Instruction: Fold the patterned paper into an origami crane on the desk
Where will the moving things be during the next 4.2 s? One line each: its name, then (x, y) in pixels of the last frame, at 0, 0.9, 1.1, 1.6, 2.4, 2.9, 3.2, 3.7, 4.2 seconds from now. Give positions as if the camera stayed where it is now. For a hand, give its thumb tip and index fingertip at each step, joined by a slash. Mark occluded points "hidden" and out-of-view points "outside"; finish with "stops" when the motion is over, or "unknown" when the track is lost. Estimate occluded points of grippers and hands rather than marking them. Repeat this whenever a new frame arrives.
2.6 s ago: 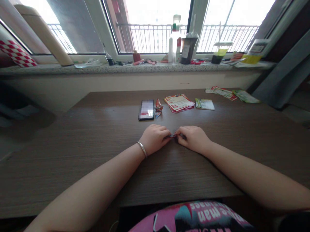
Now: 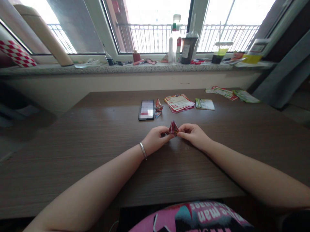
small red patterned origami paper: (173, 129) (174, 132) (173, 134) (174, 136) (174, 140) (174, 140) (175, 140) (175, 142) (174, 143)
left hand: (174, 136)/(175, 135) (173, 133)/(172, 135) (174, 134)/(172, 137) (173, 136)/(173, 139) (175, 140)/(173, 143) (175, 140)/(173, 141) (176, 140)/(173, 141) (177, 143)/(175, 145) (178, 141)/(175, 143)
right hand: (176, 135)/(177, 135) (174, 139)/(178, 138) (178, 135)/(177, 131) (177, 135)/(176, 132) (180, 137)/(177, 134) (179, 135)/(178, 132) (179, 135)/(178, 133) (180, 139)/(180, 137) (181, 139)/(180, 139)

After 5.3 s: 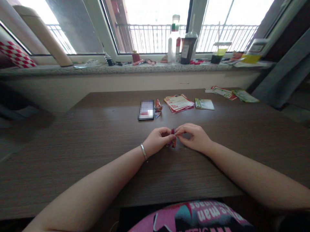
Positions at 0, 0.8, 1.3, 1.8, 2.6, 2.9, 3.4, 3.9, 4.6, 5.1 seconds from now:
small red patterned origami paper: (173, 139) (172, 138) (171, 135) (170, 133) (173, 131) (174, 130) (175, 133) (174, 135) (173, 129) (173, 130)
left hand: (177, 137)/(173, 140) (178, 135)/(173, 139) (175, 134)/(171, 139) (174, 136)/(173, 137) (176, 136)/(173, 131) (175, 136)/(173, 132) (175, 136)/(174, 136) (175, 137)/(172, 133) (170, 133)/(172, 130) (173, 133)/(173, 130)
right hand: (180, 137)/(177, 137) (179, 137)/(178, 138) (178, 137)/(177, 136) (174, 137)/(176, 138) (173, 136)/(177, 136) (175, 135)/(178, 135) (178, 128)/(178, 131) (178, 130)/(179, 132) stops

